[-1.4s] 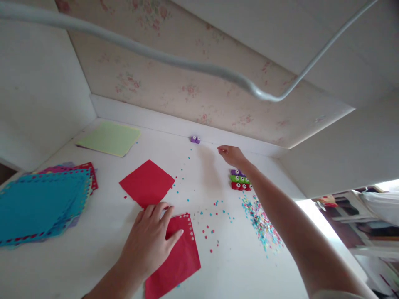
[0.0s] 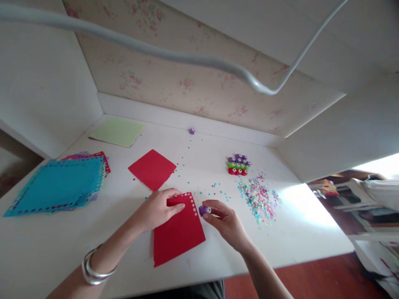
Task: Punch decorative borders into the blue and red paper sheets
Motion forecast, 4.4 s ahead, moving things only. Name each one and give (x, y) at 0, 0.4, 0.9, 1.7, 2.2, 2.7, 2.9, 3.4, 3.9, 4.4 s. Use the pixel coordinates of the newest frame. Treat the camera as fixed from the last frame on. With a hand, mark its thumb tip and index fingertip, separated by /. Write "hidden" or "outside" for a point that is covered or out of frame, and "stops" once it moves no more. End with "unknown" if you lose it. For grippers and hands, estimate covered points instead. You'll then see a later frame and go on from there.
red paper sheet with punched border: (178, 228) (176, 228) (176, 232) (179, 233) (184, 229) (186, 231) (187, 230) (176, 224) (179, 226) (176, 229)
purple craft punch: (204, 210) (200, 211) (198, 213) (195, 218) (195, 217) (195, 217) (195, 217) (200, 218) (205, 220) (210, 203)
left hand: (183, 203)/(184, 197) (183, 204)/(185, 197) (184, 202)/(186, 199) (186, 210)/(187, 195) (188, 224)/(191, 201) (189, 221)/(191, 202) (191, 220)/(192, 203) (198, 222)/(202, 212) (194, 223)/(193, 201) (185, 205)/(187, 192)
right hand: (205, 215)/(203, 206) (201, 216)/(198, 207) (198, 220)/(196, 211) (201, 213)/(203, 217) (195, 217)/(208, 230) (196, 217)/(210, 229) (196, 217)/(210, 229) (200, 221)/(207, 229) (208, 217)/(216, 223) (216, 202)/(212, 202)

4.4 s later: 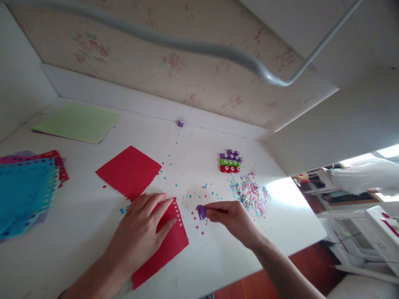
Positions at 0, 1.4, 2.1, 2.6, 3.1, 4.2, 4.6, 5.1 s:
red paper sheet with punched border: (162, 241) (162, 241) (162, 241) (158, 239) (158, 242) (160, 246) stops
purple craft punch: (181, 123) (181, 123) (188, 131) (194, 186) (189, 221) (182, 232) stops
left hand: (171, 217)/(174, 200) (163, 209)/(162, 196) (162, 218)/(159, 207) (164, 209)/(166, 203) (166, 207)/(167, 202) (168, 209)/(172, 207) stops
right hand: (208, 212)/(203, 210) (208, 138)/(203, 133) (188, 133)/(186, 130) (198, 187)/(196, 182) (190, 228)/(189, 219) (186, 234)/(183, 232) (183, 233)/(182, 234) (184, 232)/(193, 238)

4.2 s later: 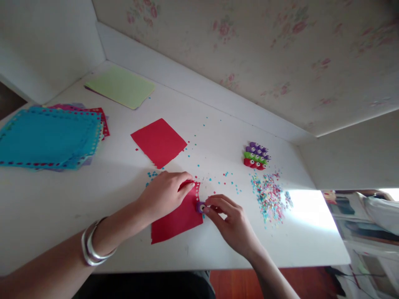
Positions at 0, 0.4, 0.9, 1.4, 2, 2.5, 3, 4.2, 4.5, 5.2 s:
purple craft punch: (201, 208) (199, 207) (199, 207) (199, 206) (201, 209) (212, 215) (222, 213) hidden hidden hidden
left hand: (192, 183)/(195, 183) (191, 182)/(194, 183) (192, 183)/(194, 184) (191, 183)/(193, 186) (190, 184)/(193, 186) (191, 184)/(194, 184) (190, 179)/(195, 175) (186, 168)/(190, 167) (175, 155)/(175, 153) (158, 137)/(160, 149)
right hand: (207, 210)/(202, 208) (204, 208)/(201, 209) (202, 208)/(211, 216) (203, 208)/(211, 217) (203, 208)/(209, 216) (218, 212)/(220, 218) (227, 212)/(219, 212) (266, 140)/(261, 138) (256, 188)/(256, 208) (248, 192)/(252, 208)

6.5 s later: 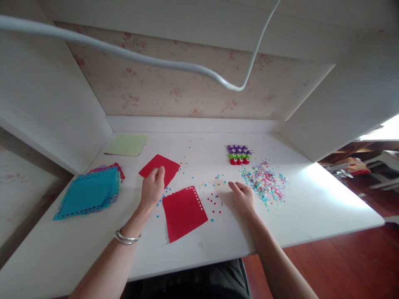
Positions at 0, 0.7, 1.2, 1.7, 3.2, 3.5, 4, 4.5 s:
left hand: (163, 168)/(163, 179) (167, 170)/(162, 183) (168, 171)/(163, 183) (169, 171)/(163, 184) (170, 172)/(166, 184) (190, 180)/(188, 183) (235, 170)/(222, 154) (242, 163)/(229, 147)
right hand: (231, 183)/(239, 194) (230, 183)/(239, 194) (230, 183)/(239, 194) (229, 182)/(239, 194) (228, 182)/(238, 194) (239, 175)/(237, 185) unknown

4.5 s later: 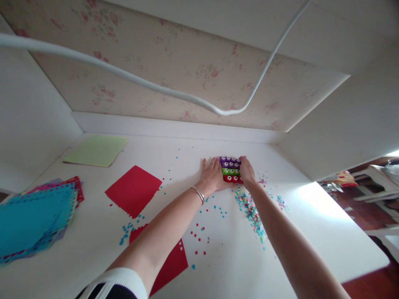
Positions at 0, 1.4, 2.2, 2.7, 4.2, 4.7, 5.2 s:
red paper sheet with punched border: (162, 256) (162, 256) (162, 256) (162, 256) (163, 238) (167, 225) (166, 227)
cluster of purple, green and red craft punches: (231, 169) (184, 149) stops
red craft punch: (240, 179) (190, 157) (190, 157) (190, 157) (197, 178) (207, 194) (211, 194)
left hand: (236, 183)/(223, 160) (173, 162)/(168, 149) (147, 217)/(152, 217) (150, 219)/(154, 220) (149, 252)/(142, 228) (152, 229)/(162, 210) (153, 236)/(152, 205)
right hand: (244, 157)/(236, 159) (204, 141)/(199, 145) (212, 201)/(211, 219) (213, 199)/(208, 216) (199, 178)/(199, 174) (212, 199)/(209, 188) (216, 196)/(211, 191)

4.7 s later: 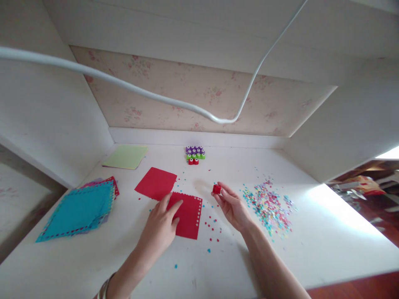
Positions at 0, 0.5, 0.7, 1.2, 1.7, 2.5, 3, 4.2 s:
red paper sheet with punched border: (185, 215) (183, 218) (183, 213) (184, 197) (185, 194) (193, 206) (200, 204) (212, 209)
red craft punch: (217, 189) (221, 189) (218, 191) (210, 197) (206, 205) (210, 201) (185, 209) (181, 206)
left hand: (174, 216)/(181, 202) (173, 224)/(172, 199) (176, 216)/(172, 199) (182, 200)/(178, 196) (181, 200)/(178, 196) (186, 205)/(184, 193) (188, 215)/(189, 202) (181, 210)/(183, 202)
right hand: (222, 191)/(219, 183) (225, 188)/(220, 186) (222, 190)/(217, 189) (213, 197)/(209, 192) (207, 207)/(203, 200) (210, 206)/(210, 200) (189, 206)/(190, 213) (216, 203)/(213, 200)

